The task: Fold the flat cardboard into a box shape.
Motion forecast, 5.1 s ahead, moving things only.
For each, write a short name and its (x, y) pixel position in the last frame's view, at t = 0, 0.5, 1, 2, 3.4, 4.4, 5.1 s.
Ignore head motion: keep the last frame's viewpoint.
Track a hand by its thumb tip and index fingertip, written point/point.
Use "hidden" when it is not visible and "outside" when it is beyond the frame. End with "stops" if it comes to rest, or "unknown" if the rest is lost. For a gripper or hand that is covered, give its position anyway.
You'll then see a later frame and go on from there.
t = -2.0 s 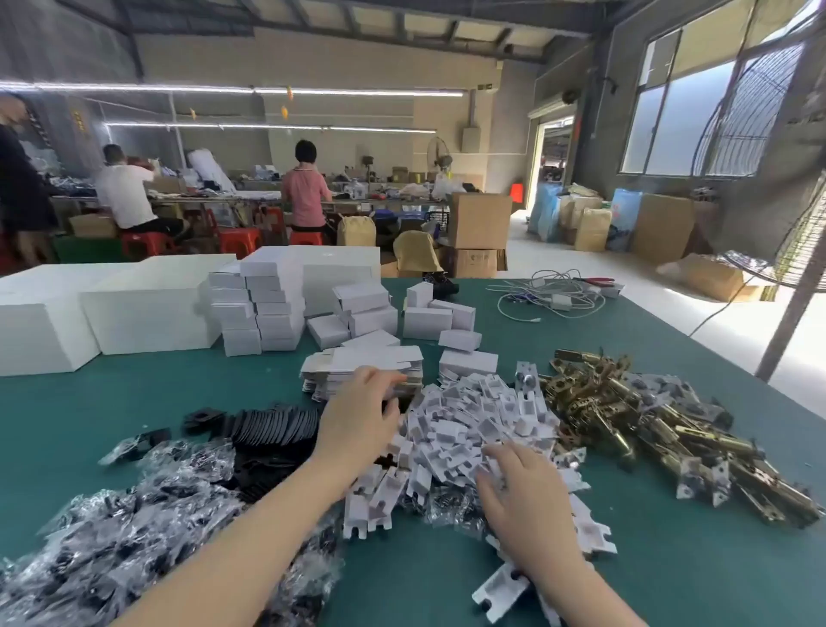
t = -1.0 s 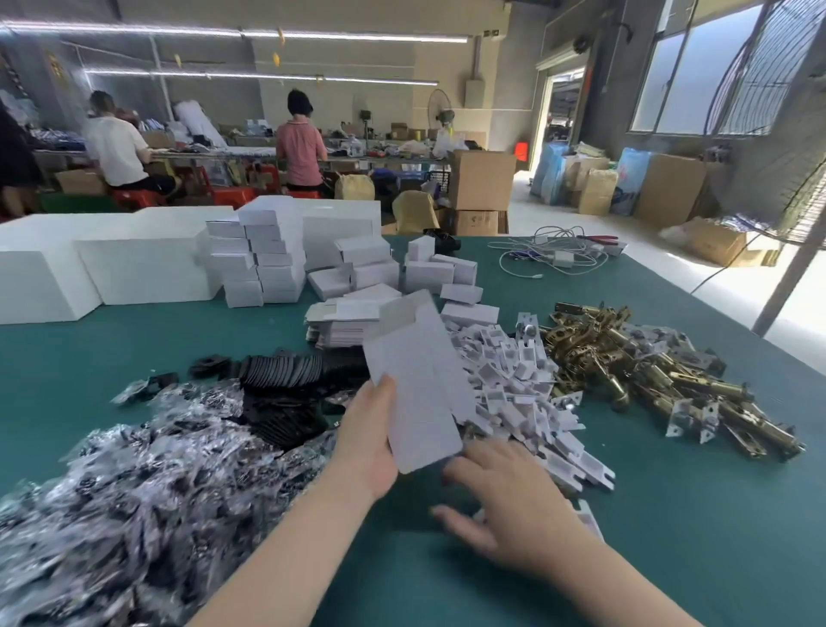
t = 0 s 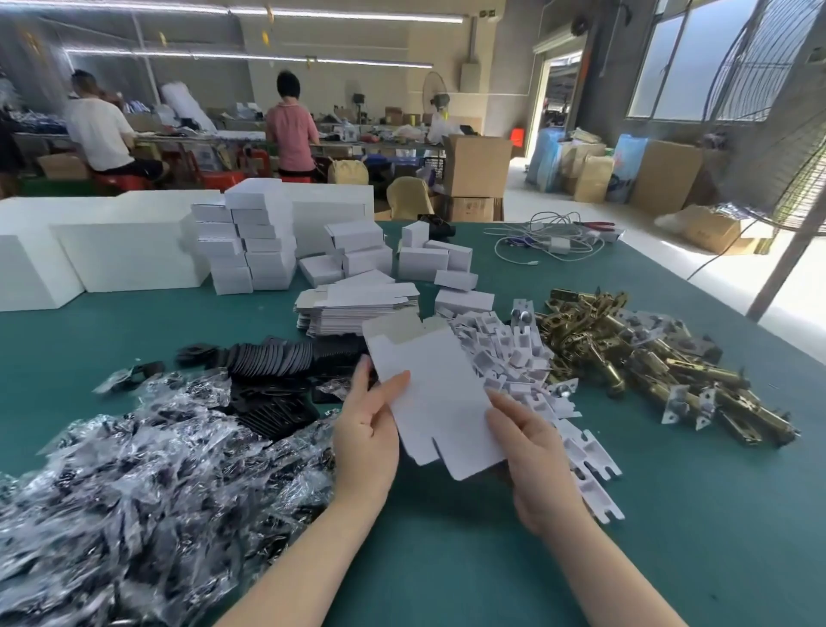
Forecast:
white cardboard box: (432, 394) (409, 378) (433, 376) (447, 376) (421, 415) (440, 399) (442, 402)
left hand: (398, 397)/(416, 375) (391, 388)/(408, 379) (439, 437)/(419, 382) (404, 410)/(408, 362) (387, 374)/(390, 409) (435, 418)/(428, 379) (422, 413)/(424, 382)
right hand: (487, 413)/(475, 390) (433, 420)/(447, 370) (446, 420)/(475, 371) (467, 432)/(475, 354) (451, 362)/(451, 396) (475, 411)/(468, 387) (477, 430)/(462, 391)

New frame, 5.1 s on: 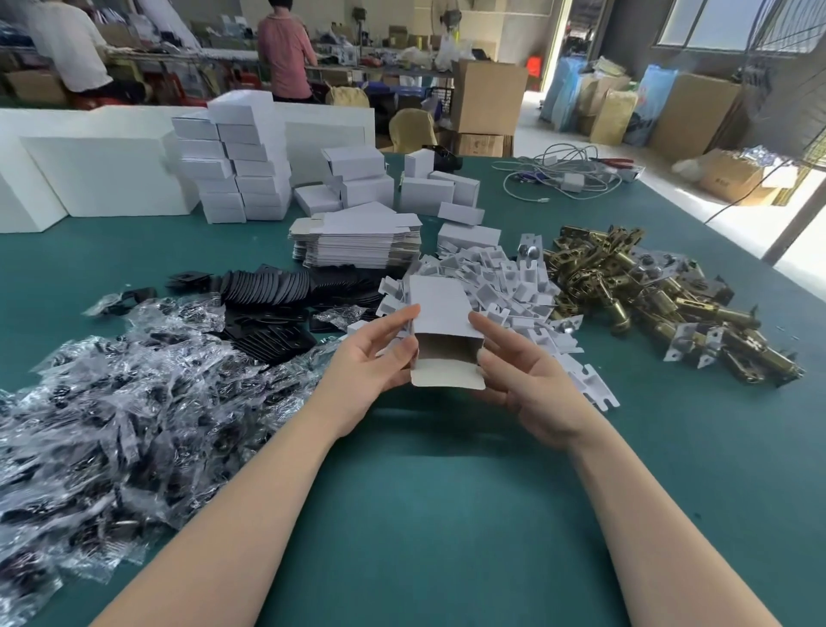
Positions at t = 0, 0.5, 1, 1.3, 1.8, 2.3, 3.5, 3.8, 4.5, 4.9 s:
white cardboard box: (443, 327) (451, 331) (437, 326) (435, 323) (438, 320) (441, 318) (441, 318) (450, 354) (446, 349) (468, 321)
left hand: (422, 337)/(425, 309) (441, 362)/(443, 331) (418, 335)/(418, 316) (418, 334)/(416, 314) (427, 346)/(427, 328) (437, 346)/(436, 326) (463, 359)/(402, 284) (464, 400)/(440, 309) (457, 388)/(432, 308) (470, 354)/(391, 280)
right hand: (477, 357)/(464, 320) (469, 349)/(478, 327) (470, 376)/(456, 351) (459, 379)/(457, 352) (455, 372)/(448, 359) (461, 342)/(469, 331) (498, 315)/(510, 286) (480, 324)/(477, 299) (463, 340)/(464, 298) (534, 325)/(534, 302)

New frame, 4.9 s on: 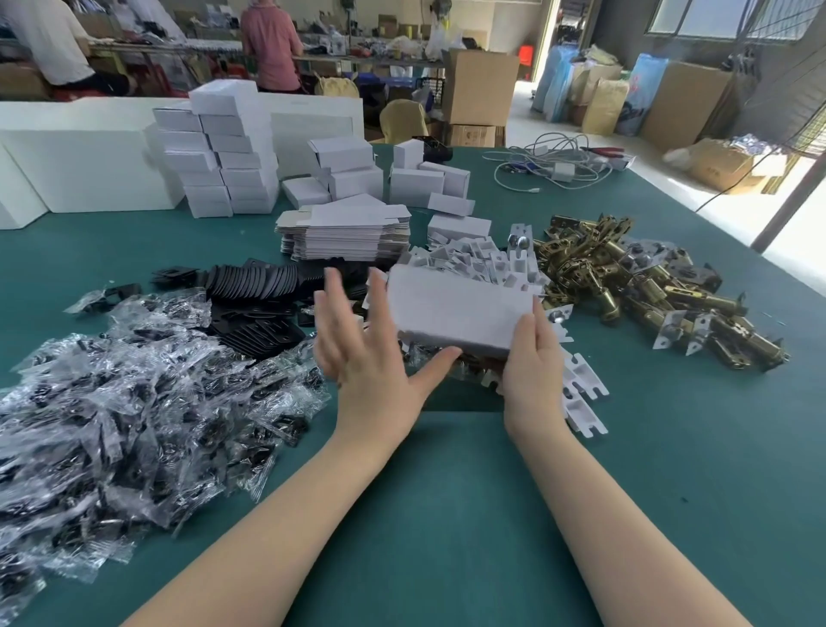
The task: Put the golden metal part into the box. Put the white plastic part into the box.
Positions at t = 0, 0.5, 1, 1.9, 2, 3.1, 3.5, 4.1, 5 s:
white cardboard box: (458, 312) (435, 329) (438, 328) (441, 327) (438, 328) (447, 322) stops
white plastic bracket: hidden hidden hidden hidden hidden hidden hidden (514, 243) (534, 254)
left hand: (458, 344)/(378, 271) (453, 362)/(434, 316) (449, 347)/(435, 309) (444, 340)/(424, 301) (443, 339)/(423, 302) (450, 349)/(426, 305) stops
right hand: (523, 314)/(524, 291) (513, 302)/(496, 342) (577, 269)/(583, 258) (462, 215)/(456, 196) (452, 225)/(443, 206) (475, 281)/(464, 301) (486, 356)/(513, 343) (507, 239)/(518, 247) (530, 273)/(545, 250)

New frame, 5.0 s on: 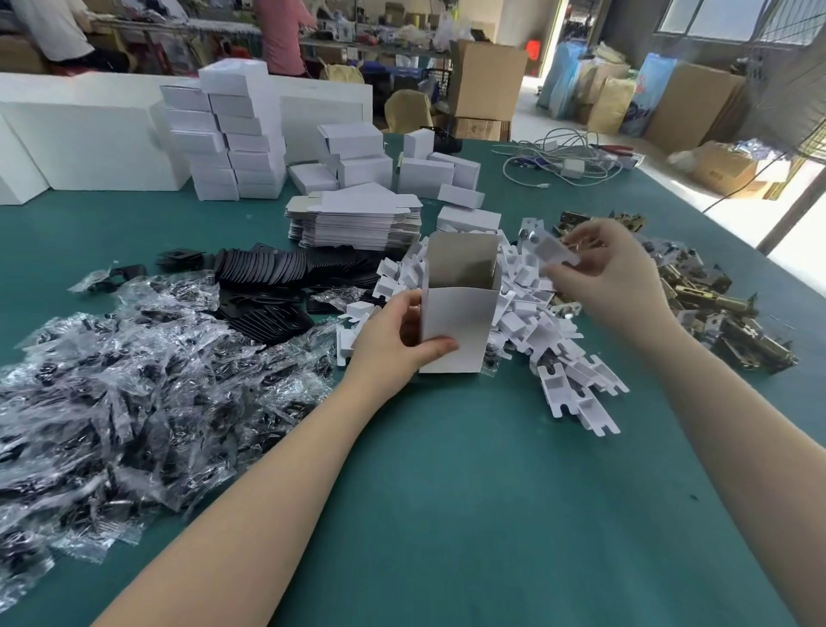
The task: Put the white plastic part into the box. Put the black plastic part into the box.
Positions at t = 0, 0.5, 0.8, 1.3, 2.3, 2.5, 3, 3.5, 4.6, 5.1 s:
white plastic bracket: (551, 248) (483, 253) hidden hidden hidden hidden hidden hidden hidden hidden
black plastic plate: hidden hidden hidden hidden hidden hidden (308, 206) (310, 252) (463, 282) hidden
left hand: (459, 343)/(440, 299) (456, 344)/(439, 304) (459, 344)/(443, 301) (358, 275)/(387, 225) (300, 291)/(300, 245) (304, 289)/(302, 247) (310, 184)/(312, 202) (329, 264)/(333, 261) (466, 274)/(480, 274) (467, 269)/(487, 275)
right hand: (546, 267)/(563, 245) (501, 236)/(495, 219) (481, 270)/(495, 279) (442, 341)/(465, 310) (437, 343)/(460, 316) (437, 341)/(462, 316) (437, 342)/(460, 318) (436, 344)/(462, 330) (440, 336)/(455, 312) (461, 320)/(470, 307)

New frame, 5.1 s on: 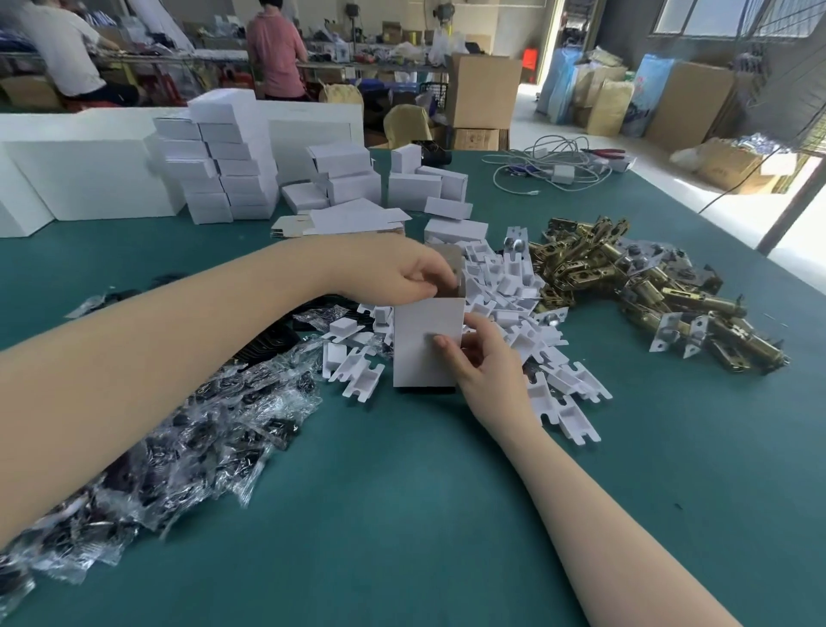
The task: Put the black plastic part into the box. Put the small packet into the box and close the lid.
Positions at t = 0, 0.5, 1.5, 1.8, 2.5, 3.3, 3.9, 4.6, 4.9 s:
white cardboard box: (429, 334) (427, 330) (427, 329) (426, 332) (427, 333) (428, 334) (422, 337) (421, 350) (421, 348)
small clear packet: hidden hidden (357, 249) (435, 282) (444, 300) hidden hidden hidden hidden
left hand: (439, 283)/(460, 287) (282, 379)/(284, 359) (351, 234)/(360, 232) (442, 283)/(444, 264) (437, 288)/(431, 287) (428, 309)/(437, 306) (403, 312)/(404, 289) (409, 323)/(415, 304) (409, 309)/(414, 291)
right hand: (437, 333)/(446, 320) (428, 349)/(447, 325) (430, 345)/(445, 325) (429, 346)/(444, 325) (428, 345)/(444, 323) (444, 332)/(456, 277) (450, 300)/(463, 265) (441, 329)/(447, 314) (440, 306)/(445, 300)

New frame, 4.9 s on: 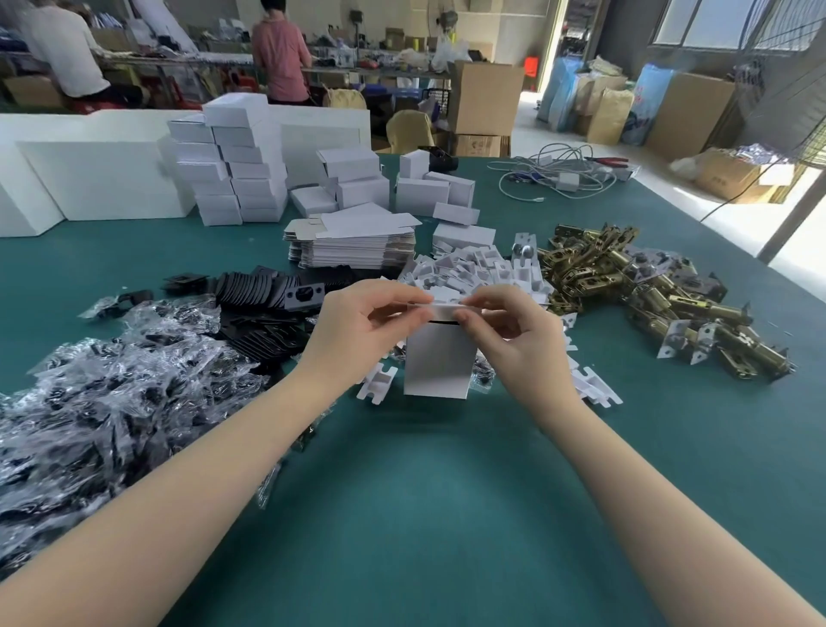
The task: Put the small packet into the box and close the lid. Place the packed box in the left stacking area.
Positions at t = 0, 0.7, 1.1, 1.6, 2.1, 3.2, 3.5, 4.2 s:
white cardboard box: (439, 352) (439, 351) (441, 351) (442, 358) (441, 350) (243, 235) (262, 235) (263, 238)
left hand: (427, 312)/(433, 295) (432, 313)/(436, 298) (433, 313)/(431, 299) (433, 328)/(434, 308) (464, 321)/(466, 288) (228, 230)/(214, 230) (254, 235)/(247, 234) (292, 256)/(274, 237)
right hand: (458, 310)/(464, 304) (459, 321)/(462, 316) (464, 320)/(455, 307) (458, 328)/(448, 312) (504, 284)/(490, 259) (469, 321)/(457, 317) (467, 321)/(456, 318) (460, 330)/(449, 328)

